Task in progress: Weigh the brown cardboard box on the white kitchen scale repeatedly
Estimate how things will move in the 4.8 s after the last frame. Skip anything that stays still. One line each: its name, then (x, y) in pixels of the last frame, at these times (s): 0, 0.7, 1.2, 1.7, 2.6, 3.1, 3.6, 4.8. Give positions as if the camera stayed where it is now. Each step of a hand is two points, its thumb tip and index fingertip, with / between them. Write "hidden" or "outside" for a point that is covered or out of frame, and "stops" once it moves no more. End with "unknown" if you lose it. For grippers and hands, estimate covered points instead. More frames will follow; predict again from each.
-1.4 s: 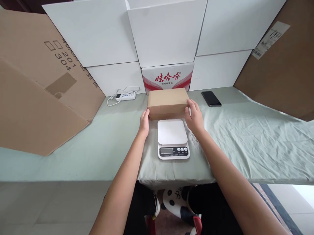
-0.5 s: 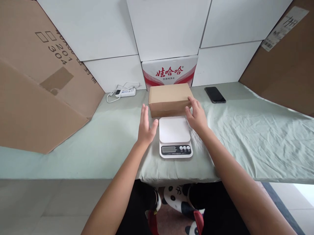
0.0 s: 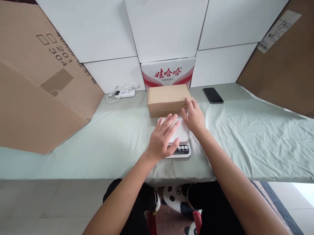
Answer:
small brown cardboard box: (169, 101) (168, 98) (174, 101) (178, 122) (179, 119) (178, 118) stops
left hand: (175, 136)/(176, 118) (147, 110)/(146, 104) (145, 119)/(145, 115) (137, 138)/(141, 120) (145, 139)/(145, 123) (142, 135)/(143, 122) (148, 129)/(146, 118) (139, 127)/(141, 117)
right hand: (183, 110)/(184, 98) (181, 104)/(190, 92) (191, 112)/(207, 90) (199, 141)/(216, 118) (205, 127)/(206, 116) unknown

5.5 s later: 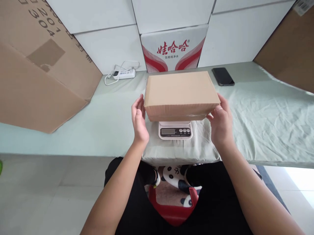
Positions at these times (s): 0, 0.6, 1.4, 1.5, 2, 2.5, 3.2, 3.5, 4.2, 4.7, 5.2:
small brown cardboard box: (180, 96) (180, 96) (179, 97) (179, 96) (180, 97) (180, 97) (175, 70) (175, 79) stops
left hand: (137, 108)/(142, 96) (139, 108)/(142, 96) (145, 108)/(149, 99) (146, 109)/(149, 99) (145, 109)/(147, 99) (145, 108)/(151, 100) (141, 77)/(153, 76) (147, 84)/(156, 84) (144, 84)/(150, 82) (137, 86)/(147, 85) (142, 87)/(150, 86)
right hand: (213, 107)/(211, 93) (213, 106)/(212, 92) (210, 106)/(205, 95) (210, 105)/(205, 95) (211, 106)/(208, 94) (208, 108)/(215, 89) (199, 74)/(203, 61) (194, 82)/(198, 72) (199, 78)/(204, 70) (203, 80)/(204, 76) (200, 82)/(199, 77)

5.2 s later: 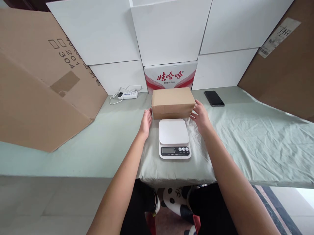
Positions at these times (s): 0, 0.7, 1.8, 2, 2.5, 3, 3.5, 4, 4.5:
small brown cardboard box: (173, 103) (174, 103) (180, 119) (179, 121) stops
left hand: (144, 109)/(151, 107) (149, 109)/(154, 107) (148, 136)/(153, 125) (147, 136)/(153, 127) (147, 136)/(152, 127) (147, 136)/(151, 127) (120, 132)/(126, 122) (135, 132)/(142, 123) (146, 135)/(151, 125)
right hand: (194, 105)/(193, 100) (187, 108)/(191, 101) (200, 134)/(209, 124) (200, 134)/(209, 124) (200, 133)/(208, 123) (199, 134)/(207, 124) (240, 128)/(235, 130) (226, 127)/(222, 129) (204, 129)/(203, 116)

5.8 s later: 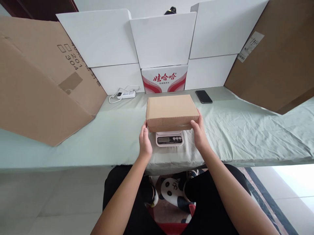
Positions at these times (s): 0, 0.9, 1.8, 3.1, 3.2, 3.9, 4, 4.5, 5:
left hand: (143, 125)/(146, 118) (128, 124)/(133, 118) (130, 124)/(136, 118) (137, 124)/(141, 118) (138, 124)/(142, 118) (140, 122)/(147, 118) stops
right hand: (192, 119)/(195, 107) (212, 115)/(210, 110) (210, 115)/(206, 110) (206, 115)/(201, 111) (206, 115)/(201, 111) (206, 114)/(199, 111) (205, 113)/(198, 111) (200, 112)/(195, 110) (197, 112)/(193, 110)

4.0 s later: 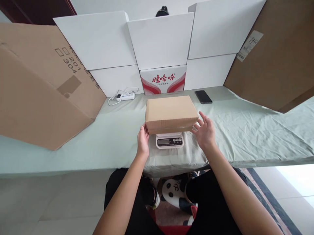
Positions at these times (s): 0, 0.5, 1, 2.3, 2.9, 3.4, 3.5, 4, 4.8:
small brown cardboard box: (171, 115) (171, 115) (171, 115) (166, 98) (167, 102) (167, 102) (167, 102) (167, 102) (165, 95)
left hand: (141, 124)/(148, 120) (142, 124)/(149, 120) (142, 124)/(149, 120) (142, 106)/(148, 104) unknown
right hand: (205, 115)/(198, 111) (200, 113)/(195, 111) (196, 113)/(192, 111) unknown

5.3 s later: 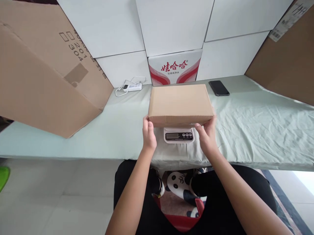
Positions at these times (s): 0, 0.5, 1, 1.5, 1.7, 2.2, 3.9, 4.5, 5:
small brown cardboard box: (180, 106) (183, 108) (182, 107) (182, 107) (181, 107) (182, 108) (183, 88) (179, 91) (179, 93)
left hand: (148, 119)/(154, 113) (152, 119)/(156, 114) (152, 119)/(157, 114) (150, 118)/(155, 112) (150, 118)/(154, 112) (145, 117)/(149, 111) (152, 97)/(156, 91) (154, 93)/(161, 95) (153, 93)/(158, 94)
right hand: (195, 122)/(208, 102) (199, 119)/(206, 102) (198, 119)/(206, 102) (200, 117)/(204, 102) (202, 117)/(207, 101) (205, 116)/(211, 101) (203, 98)/(215, 80) (193, 96)/(199, 85) (195, 96)/(200, 85)

